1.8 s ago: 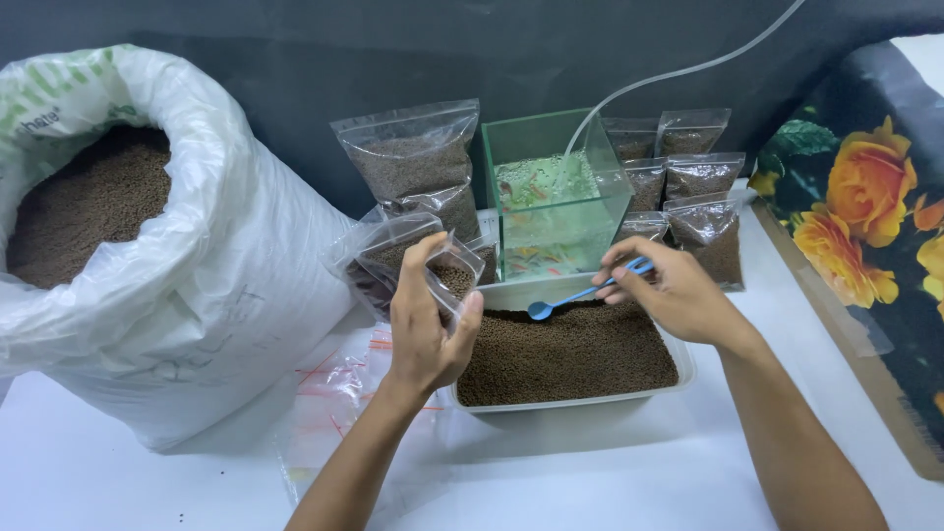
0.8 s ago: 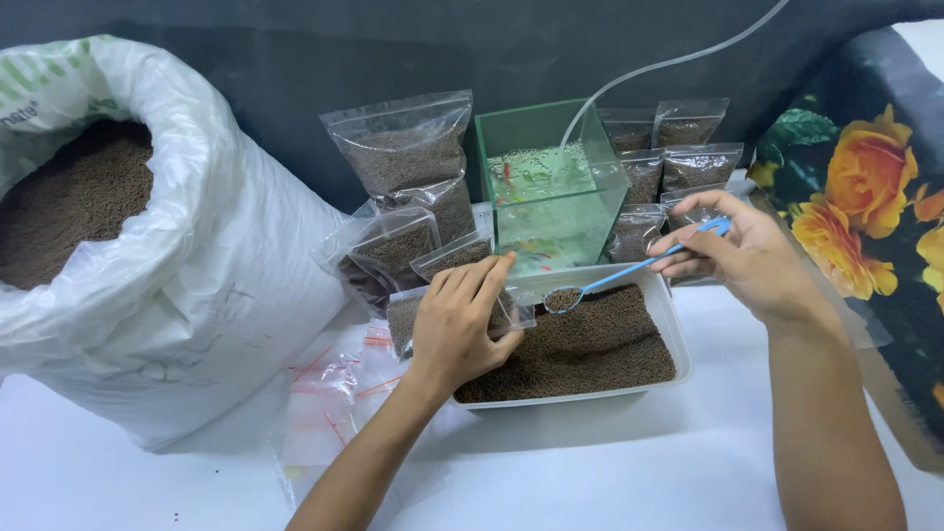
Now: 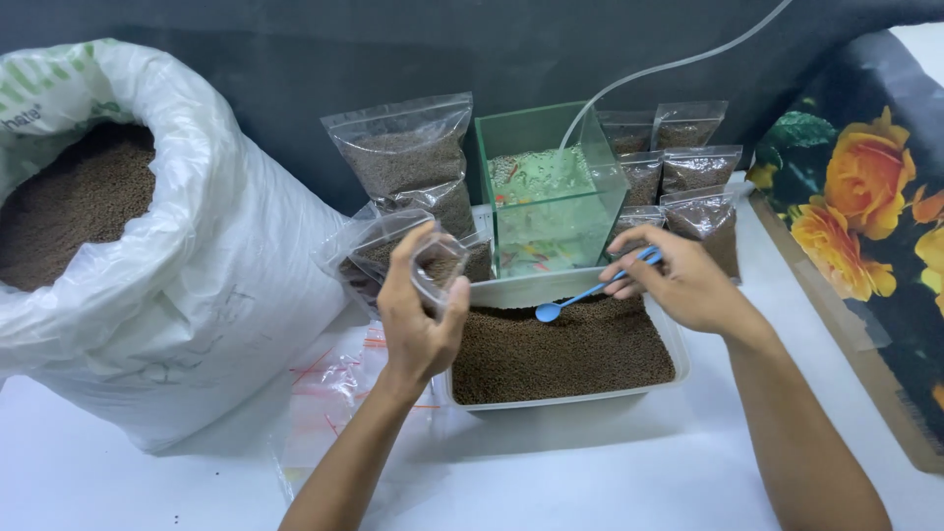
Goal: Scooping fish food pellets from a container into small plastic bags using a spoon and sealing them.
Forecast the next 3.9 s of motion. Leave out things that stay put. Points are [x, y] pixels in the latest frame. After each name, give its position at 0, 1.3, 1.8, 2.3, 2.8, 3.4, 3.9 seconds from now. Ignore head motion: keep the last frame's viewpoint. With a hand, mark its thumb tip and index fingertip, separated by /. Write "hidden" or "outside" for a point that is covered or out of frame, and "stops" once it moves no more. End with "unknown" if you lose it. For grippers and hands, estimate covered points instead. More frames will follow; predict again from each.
blue plastic spoon: [597, 289] [590, 267] [581, 341] [604, 300] [591, 272] [578, 298] [580, 318]
small clear zip bag of pellets: [435, 274] [443, 313] [446, 312] [443, 314] [444, 315] [398, 268] [457, 297]
left hand: [464, 281]/[435, 223] [512, 304]/[500, 250] [515, 305]/[501, 251] [512, 307]/[502, 251] [515, 309]/[506, 254] [434, 267]/[384, 216] [491, 295]/[475, 240]
right hand: [621, 259]/[607, 251] [637, 251]/[626, 234] [589, 303]/[568, 296] [634, 252]/[618, 236] [635, 246]/[630, 233] [603, 269]/[588, 269] [605, 274]/[588, 261]

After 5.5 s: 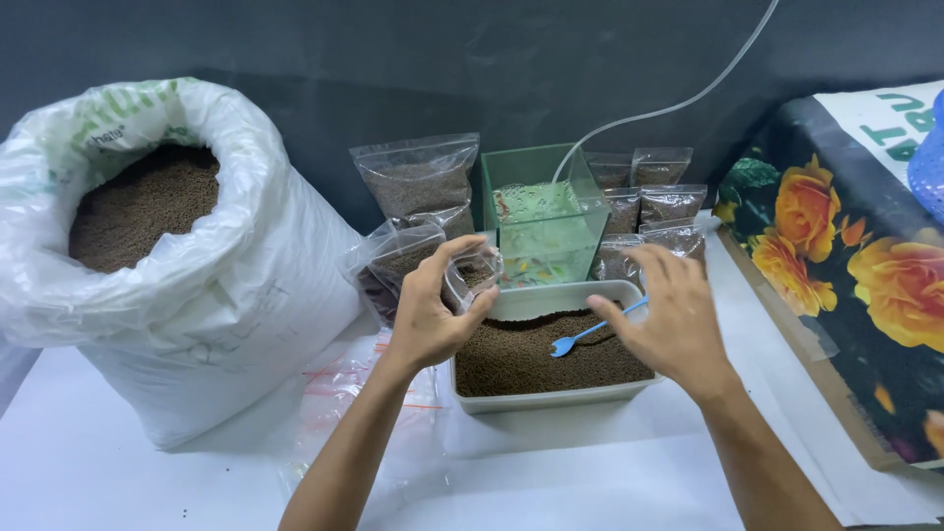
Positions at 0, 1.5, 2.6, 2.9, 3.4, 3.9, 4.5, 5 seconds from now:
blue plastic spoon: [599, 326] [599, 326] [599, 326] [599, 326] [599, 326] [589, 296] [550, 319] [567, 296]
small clear zip bag of pellets: [469, 280] [605, 230] [582, 262] [558, 283] [487, 275] [462, 298] [458, 299] [453, 301]
left hand: [494, 295]/[484, 241] [301, 501]/[316, 460] [376, 528]/[383, 469] [491, 428]/[473, 349] [519, 267]/[500, 234] [510, 313]/[504, 249] [511, 304]/[506, 256] [491, 313]/[496, 257]
right hand: [586, 300]/[620, 258] [585, 255]/[604, 207] [565, 278]/[568, 231] [543, 304]/[541, 253] [588, 282]/[590, 243] [604, 270]/[600, 267] [562, 286]/[547, 292] [593, 264]/[579, 257]

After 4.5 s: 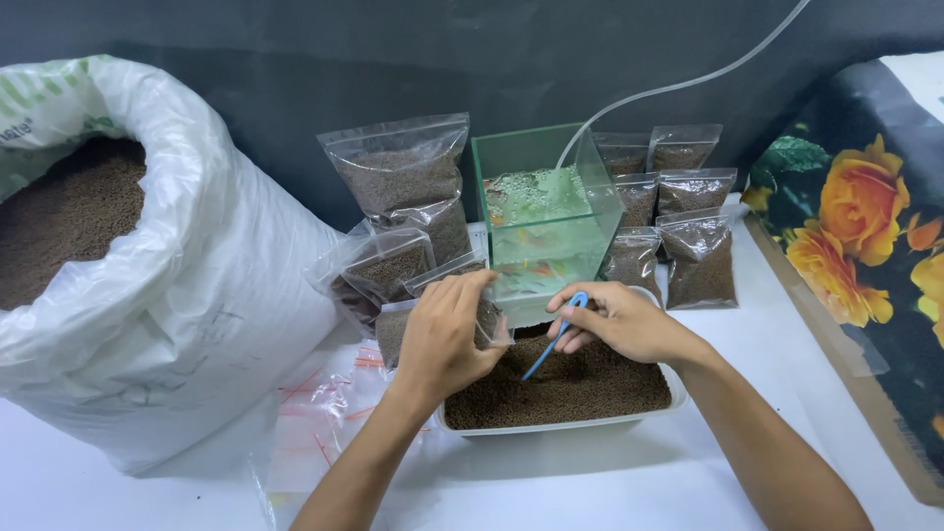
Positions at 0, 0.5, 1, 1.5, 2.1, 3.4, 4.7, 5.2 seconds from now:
blue plastic spoon: [549, 348] [569, 319] [617, 276] [584, 289] [559, 370] [622, 278] [613, 277] [610, 303]
left hand: [502, 331]/[495, 275] [477, 345]/[483, 277] [498, 342]/[496, 289] [501, 332]/[497, 284] [495, 342]/[496, 281] [495, 337]/[493, 283] [492, 348]/[496, 288] [480, 330]/[473, 269]
right hand: [563, 310]/[546, 313] [602, 281]/[585, 270] [665, 233]/[661, 234] [642, 272]/[633, 264] [570, 331]/[553, 344] [671, 239]/[664, 233] [666, 246]/[664, 237] [642, 261]/[631, 256]

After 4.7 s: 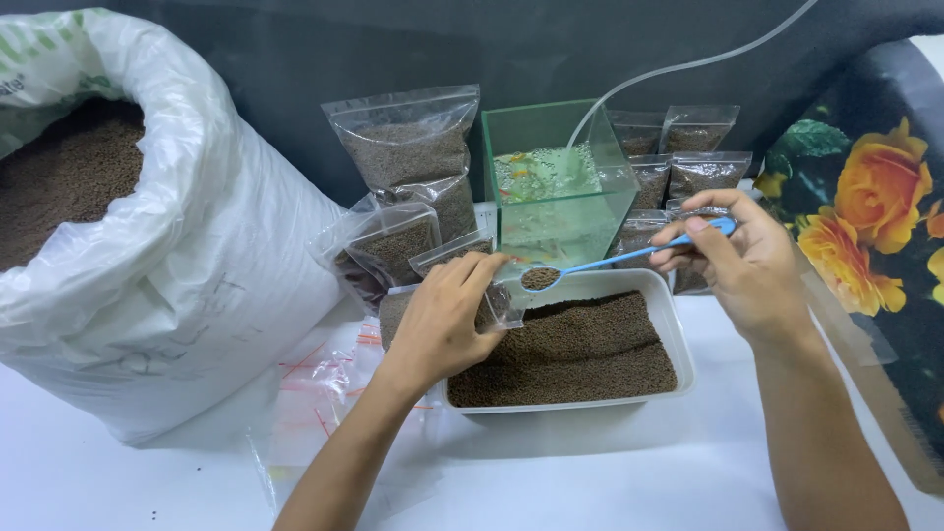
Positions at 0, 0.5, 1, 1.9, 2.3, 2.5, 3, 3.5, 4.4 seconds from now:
blue plastic spoon: [627, 255] [622, 282] [569, 323] [639, 266] [550, 342] [568, 337] [628, 268] [637, 254] [609, 280]
small clear zip bag of pellets: [445, 313] [459, 295] [459, 297] [444, 312] stops
left hand: [500, 324]/[507, 262] [490, 305]/[484, 242] [494, 315]/[496, 246] [499, 326]/[500, 263] [498, 324]/[501, 256] [497, 325]/[500, 257] [499, 330]/[503, 265] stops
right hand: [685, 222]/[683, 214] [659, 238]/[647, 233] [596, 283]/[578, 274] [684, 225]/[679, 218] [573, 308]/[553, 308] [588, 295]/[569, 287] [679, 227]/[676, 218] [695, 216]/[695, 208] [655, 239]/[650, 229]

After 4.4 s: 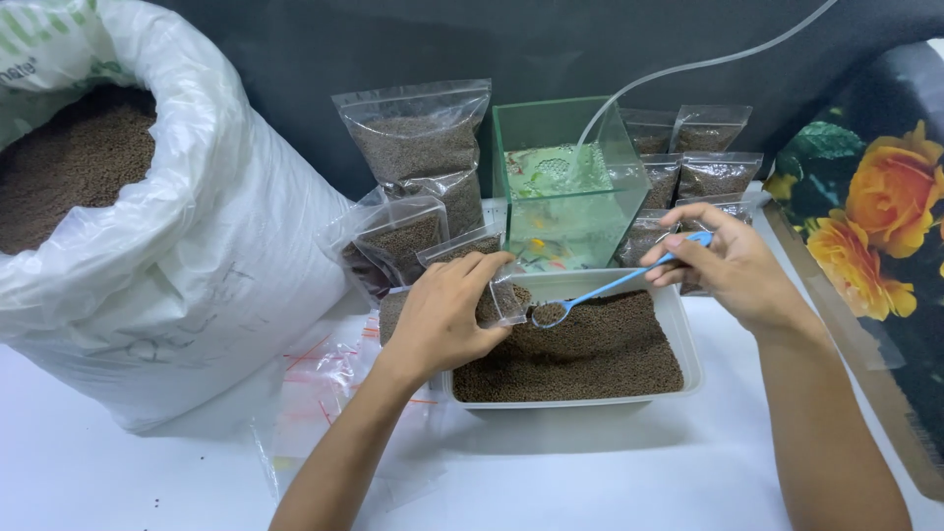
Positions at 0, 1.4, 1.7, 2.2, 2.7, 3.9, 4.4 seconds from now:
blue plastic spoon: [619, 279] [605, 300] [640, 268] [645, 265] [577, 339] [644, 273] [586, 314]
right hand: [668, 238]/[663, 228] [643, 263]/[632, 251] [695, 238]/[695, 223] [692, 243]/[691, 228] [594, 314]/[572, 308] [671, 260]/[685, 248] [610, 287]/[599, 269]

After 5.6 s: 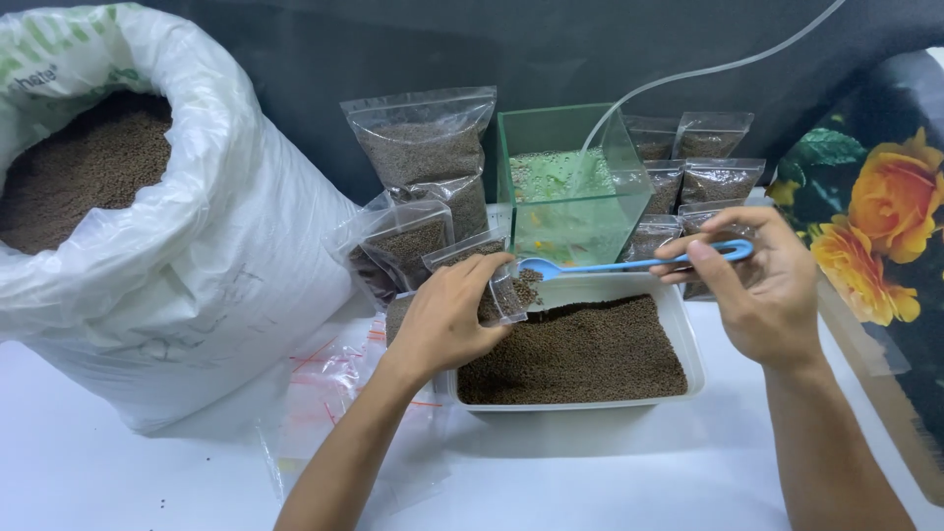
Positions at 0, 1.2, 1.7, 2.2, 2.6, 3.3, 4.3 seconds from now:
blue plastic spoon: [634, 264] [617, 301] [622, 298] [583, 320] stops
small clear zip bag of pellets: [454, 308] [438, 279] [484, 285] [519, 313] [582, 290] [596, 313] [573, 291]
left hand: [508, 326]/[513, 261] [480, 278]/[457, 219] [519, 305]/[513, 241] [565, 328]/[546, 251] [531, 300]/[504, 219] [507, 274]/[488, 228] [575, 322]/[549, 238]
right hand: [694, 244]/[705, 232] [644, 266]/[636, 254] [645, 277]/[650, 251] [511, 365]/[522, 284] [566, 325]/[576, 262] [613, 348]/[607, 303] [550, 334]/[560, 263]

